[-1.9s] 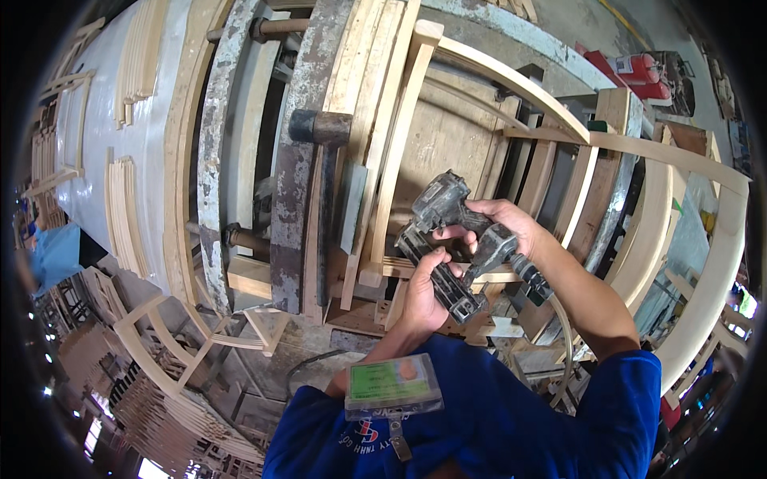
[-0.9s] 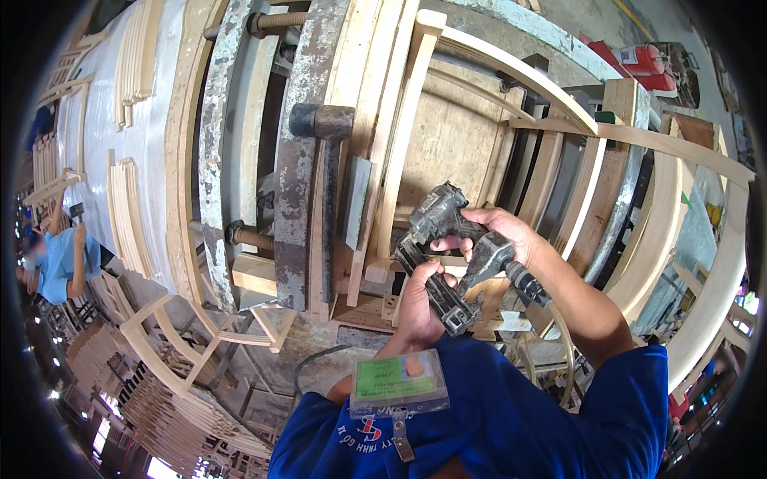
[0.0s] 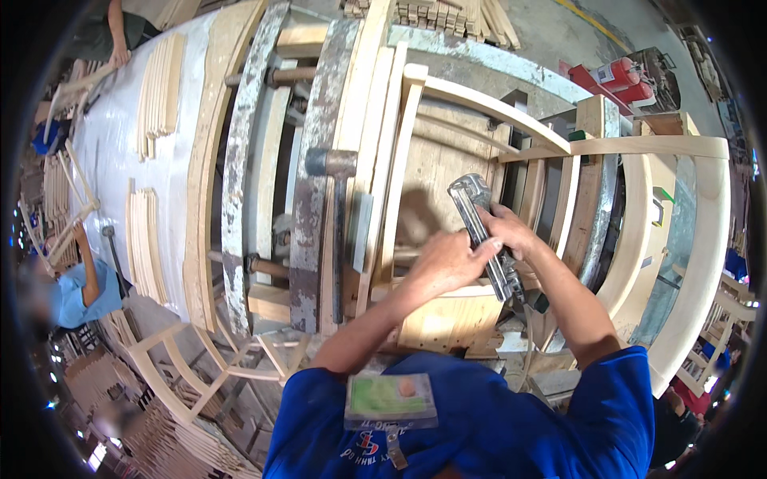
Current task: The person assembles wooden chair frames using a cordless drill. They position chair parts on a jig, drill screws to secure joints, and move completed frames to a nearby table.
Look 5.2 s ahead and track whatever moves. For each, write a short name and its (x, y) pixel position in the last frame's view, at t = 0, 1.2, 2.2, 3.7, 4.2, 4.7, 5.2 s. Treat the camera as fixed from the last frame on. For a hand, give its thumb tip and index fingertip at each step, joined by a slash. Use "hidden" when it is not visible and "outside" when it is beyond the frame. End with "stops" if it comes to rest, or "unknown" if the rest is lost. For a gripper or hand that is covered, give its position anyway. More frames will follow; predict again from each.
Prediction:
grey pneumatic nail gun: (485, 236) (429, 156) (497, 187) (420, 234) (439, 235) (489, 219) (485, 221)
left hand: (490, 236)/(472, 245) (415, 96)/(390, 49) (417, 92)/(395, 46) (420, 90)/(404, 45) stops
right hand: (472, 208)/(482, 212) (429, 145)/(438, 158) (498, 172)/(484, 182) (411, 230)/(420, 226) (431, 229)/(438, 225) (486, 225)/(484, 220) (479, 232)/(480, 229)

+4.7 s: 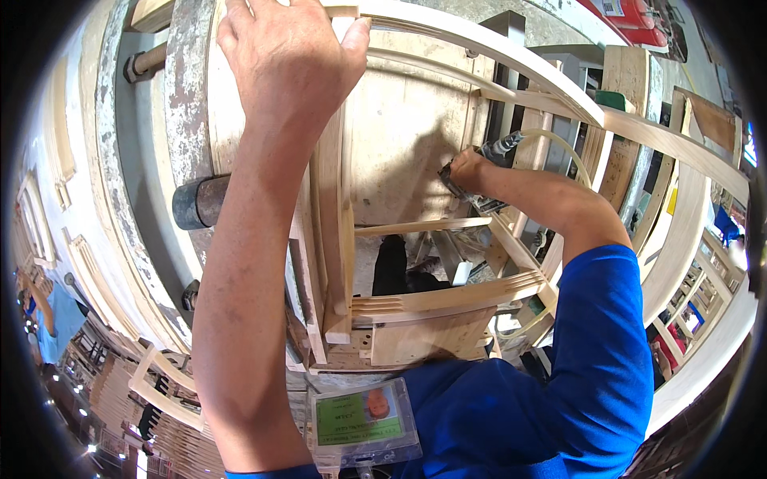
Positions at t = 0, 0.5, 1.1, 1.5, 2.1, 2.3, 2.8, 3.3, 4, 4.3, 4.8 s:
grey pneumatic nail gun: (472, 178) (468, 180) (459, 172) (462, 197) (514, 404) (570, 405) (648, 316) (635, 313) stops
light wooden chair frame: (545, 186) (545, 186) (545, 186) (545, 186) (545, 186) (545, 186) (545, 186) (545, 186) (542, 200) (532, 176) (513, 168)
left hand: (353, 18)/outside (355, 20)/outside (362, 34)/outside (351, 33)/outside (461, 278)/(425, 258) (465, 281)/(427, 258) (472, 290)/(434, 261) (456, 280)/(421, 252) (461, 281)/(428, 255) (433, 276)/(407, 247) (351, 187)/(361, 145)
right hand: (469, 181)/(465, 174) (460, 190)/(461, 185) (437, 179)/(439, 172) (488, 219)/(499, 184) (510, 415)/(520, 396) (558, 423)/(570, 407) (628, 336)/(641, 329) (615, 326)/(629, 322) (609, 331)/(612, 314) (615, 258)/(596, 235) (531, 216)/(535, 195)

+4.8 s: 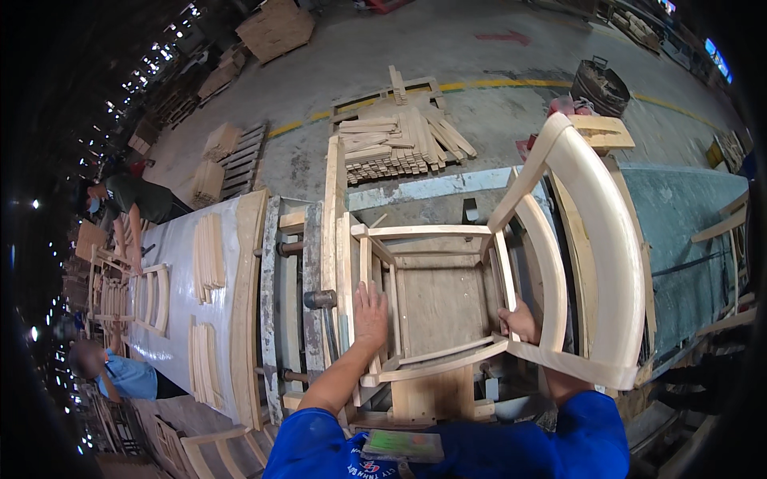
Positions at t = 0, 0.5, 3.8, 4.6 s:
light wooden chair frame: (485, 291) (489, 256) outside hidden
left hand: (382, 311)/(384, 290) (377, 258)/(377, 234) unknown
right hand: (497, 311)/(501, 299) (505, 281)/(506, 268) unknown

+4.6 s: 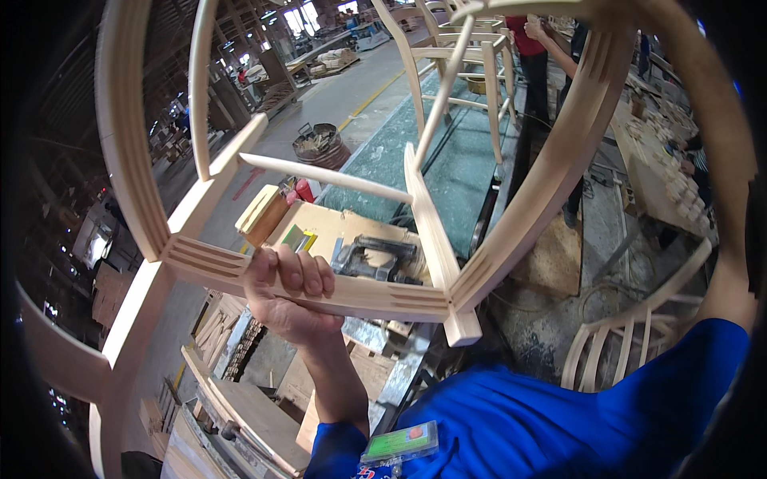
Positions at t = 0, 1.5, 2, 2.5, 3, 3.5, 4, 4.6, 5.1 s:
light wooden chair frame: (312, 204) (391, 85) (376, 94) (361, 138) hidden hidden hidden hidden hidden
left hand: (259, 253)/(276, 266) (367, 103)/(377, 116) (360, 293)/(363, 295) (395, 384)/(397, 390) outside outside outside outside outside
right hand: outside (433, 96)/(441, 103) (416, 96)/(407, 88) (397, 125)/(395, 107) (283, 318)/(279, 309) outside outside outside outside

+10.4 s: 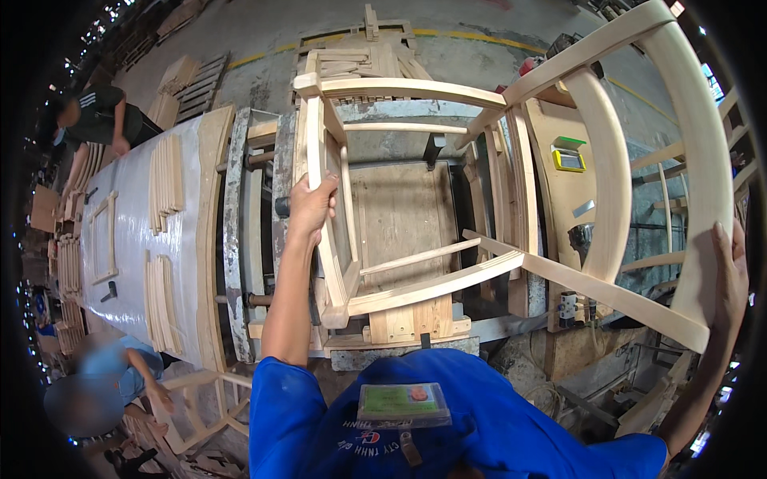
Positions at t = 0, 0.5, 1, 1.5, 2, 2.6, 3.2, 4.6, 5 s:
light wooden chair frame: (485, 192) (468, 190) (466, 204) (465, 207) (469, 203) (475, 207) (464, 213) stops
left hand: (339, 175)/(336, 180) (347, 196)/(335, 181) (371, 208)/(367, 208) (390, 271)/(380, 278) (416, 263)/(411, 270) (446, 261)/(432, 267) (450, 262)/(438, 268) (406, 267)/(398, 276) (387, 272)/(367, 287)
right hand: (718, 226)/(714, 217) (631, 188)/(629, 192) (603, 176)/(599, 170) (603, 175)/(594, 169) (605, 177)/(595, 168) (617, 183)/(590, 172) (580, 300)/(595, 288) (591, 287)/(603, 281) (590, 257)/(562, 229)

